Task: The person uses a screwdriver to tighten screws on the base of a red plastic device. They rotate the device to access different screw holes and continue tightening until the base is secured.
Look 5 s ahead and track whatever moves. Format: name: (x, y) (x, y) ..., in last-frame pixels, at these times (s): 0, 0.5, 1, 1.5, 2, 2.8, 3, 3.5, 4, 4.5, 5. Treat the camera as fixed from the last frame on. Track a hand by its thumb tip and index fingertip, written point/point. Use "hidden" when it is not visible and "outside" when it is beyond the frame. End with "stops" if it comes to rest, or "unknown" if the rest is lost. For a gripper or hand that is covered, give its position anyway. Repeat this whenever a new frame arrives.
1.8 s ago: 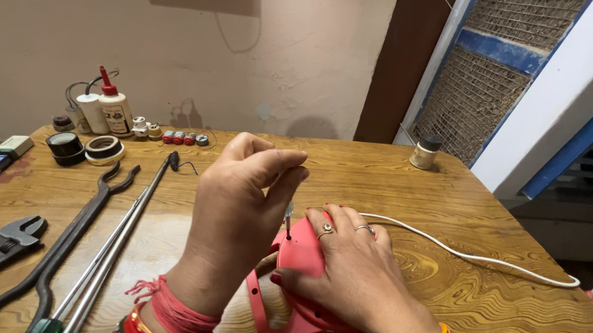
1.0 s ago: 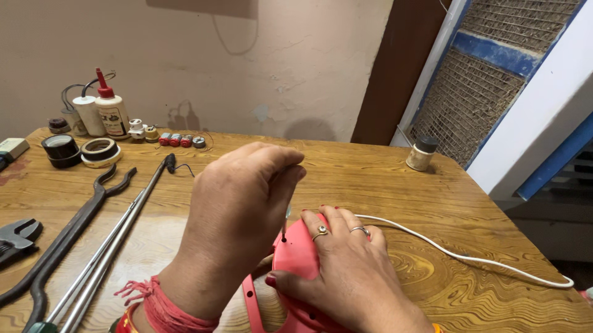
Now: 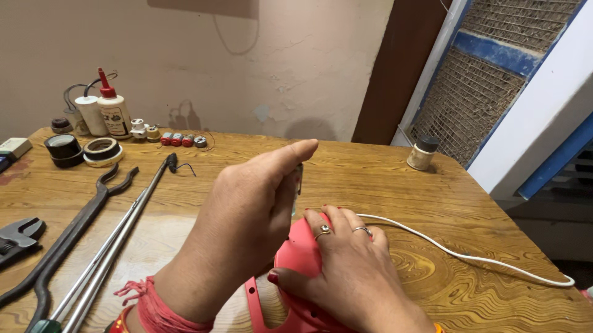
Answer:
clear-handled tester screwdriver: (296, 194) (290, 210) (283, 196) (308, 189) (290, 175) (289, 203) (291, 209) (290, 203) (287, 203) (288, 209) (286, 202)
left hand: (294, 180)/(308, 145) (300, 172)/(310, 156) (305, 170)/(298, 156) (302, 177)/(319, 156) (299, 173)/(298, 152) (293, 177)/(306, 163) (315, 170)/(316, 156) (302, 175)/(310, 152) (299, 166)/(300, 151) (305, 173)/(295, 156) (295, 167)/(302, 148)

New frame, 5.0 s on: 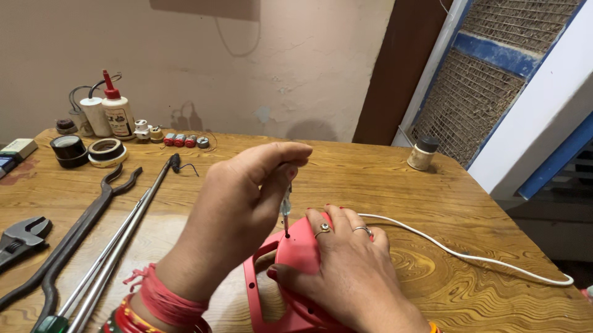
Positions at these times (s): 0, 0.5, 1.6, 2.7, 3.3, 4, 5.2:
clear-handled tester screwdriver: (286, 202) (286, 200) (287, 202) (291, 182) (300, 206) (293, 194) (294, 198)
left hand: (295, 167)/(302, 149) (302, 168)/(297, 152) (296, 172)/(306, 151) (312, 173)/(303, 146) (286, 179)/(309, 156) (330, 173)/(316, 164) (304, 164)/(308, 150)
right hand: (279, 273)/(310, 219) (275, 275)/(311, 215) (273, 276)/(308, 218) (272, 269)/(313, 206) (275, 269)/(310, 215) (274, 270)/(316, 211) (274, 270)/(315, 214)

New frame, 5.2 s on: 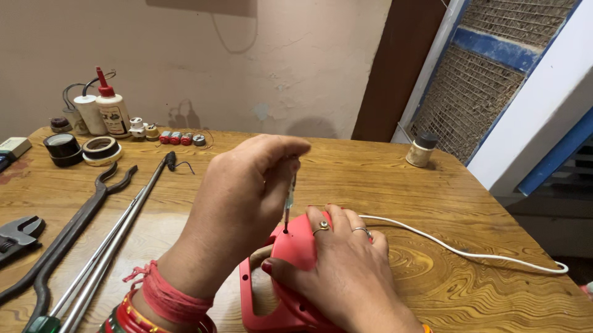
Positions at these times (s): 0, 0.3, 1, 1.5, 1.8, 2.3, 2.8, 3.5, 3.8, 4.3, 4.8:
clear-handled tester screwdriver: (290, 194) (297, 176) (290, 163) (295, 189) (292, 181) (297, 178) (298, 169) (295, 166) (306, 166) (299, 174) (292, 170)
red plastic extension reel with white cord: (303, 272) (302, 270) (305, 258) (305, 256) (302, 253) (302, 246) (298, 243) stops
left hand: (299, 159)/(304, 145) (326, 171)/(308, 149) (314, 149)/(303, 142) (307, 147)/(307, 128) (311, 145)/(296, 134) (312, 134)/(307, 123) (308, 132)/(307, 120) (303, 122)/(305, 113) (310, 129)/(313, 117) (320, 135)/(317, 122) (307, 137)/(304, 125)
right hand: (271, 267)/(312, 210) (271, 263)/(307, 201) (272, 250)/(311, 204) (273, 249)/(314, 198) (270, 245)/(314, 197) (271, 237)/(317, 198) (270, 235)/(310, 194) stops

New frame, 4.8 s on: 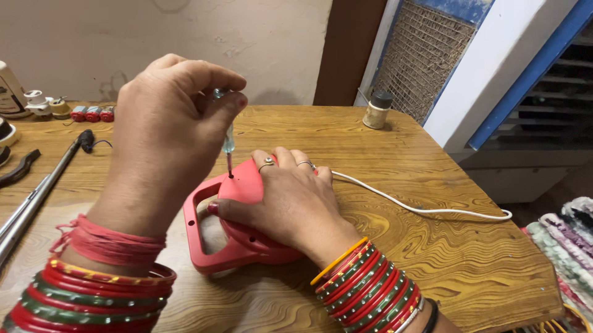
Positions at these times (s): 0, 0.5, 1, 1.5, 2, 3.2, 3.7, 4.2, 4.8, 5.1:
clear-handled tester screwdriver: (227, 137) (230, 142) (227, 135) (231, 127) (235, 117) (227, 122) (232, 132) (229, 129) (231, 141) (232, 117)
left hand: (240, 97)/(235, 83) (247, 92)/(236, 86) (221, 107)/(226, 90) (248, 96)/(251, 81) (260, 105)/(249, 95) (254, 106)/(232, 88) (246, 101)/(235, 76) (237, 99)/(229, 79) (240, 94)/(238, 74) (264, 100)/(238, 85)
right hand: (209, 209)/(257, 164) (216, 208)/(260, 161) (217, 208)/(261, 157) stops

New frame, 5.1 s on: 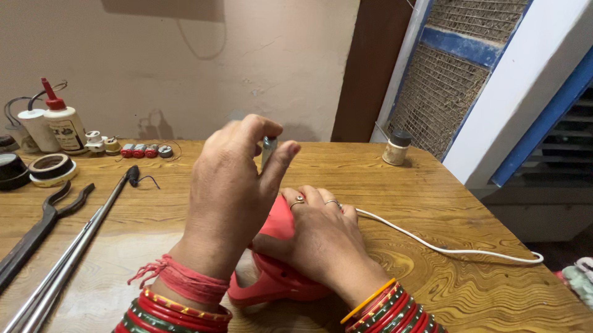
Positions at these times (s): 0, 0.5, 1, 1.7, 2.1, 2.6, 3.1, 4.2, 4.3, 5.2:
clear-handled tester screwdriver: (268, 159) (261, 171) (263, 183) (266, 149) (260, 177) (260, 165) (274, 153) (263, 175) (265, 172) (262, 156)
left hand: (296, 145)/(274, 132) (274, 139)/(273, 126) (260, 132)/(253, 110) (274, 134)/(275, 122) (268, 139)/(261, 128) (278, 138)/(265, 122) (282, 144)/(281, 127) (266, 147)/(267, 134) (269, 134)/(261, 107) (292, 144)/(267, 123)

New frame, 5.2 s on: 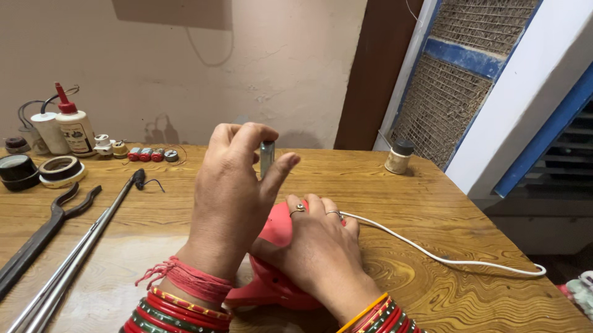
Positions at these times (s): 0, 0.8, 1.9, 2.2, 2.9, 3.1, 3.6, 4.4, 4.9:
clear-handled tester screwdriver: (266, 166) (281, 167) (260, 156) (252, 151) (187, 280) stops
red plastic extension reel with white cord: (280, 255) (279, 255) (281, 255) (282, 256) (281, 255) (281, 256) (289, 250) (303, 236) (314, 209)
left hand: (295, 154)/(271, 133) (276, 161)/(289, 135) (276, 163)/(292, 135) (248, 124)/(253, 87) (217, 219)/(204, 210) (235, 212)/(219, 216) (241, 228)/(229, 227) (255, 198)/(250, 184) (257, 167)/(265, 169)
right hand: (247, 246)/(293, 201) (251, 250)/(292, 197) (252, 249)/(290, 205) (248, 248)/(295, 199) (247, 246)/(297, 196) (249, 246)/(299, 198) (289, 222)/(315, 188) (335, 188)/(330, 215) (343, 168)/(351, 187)

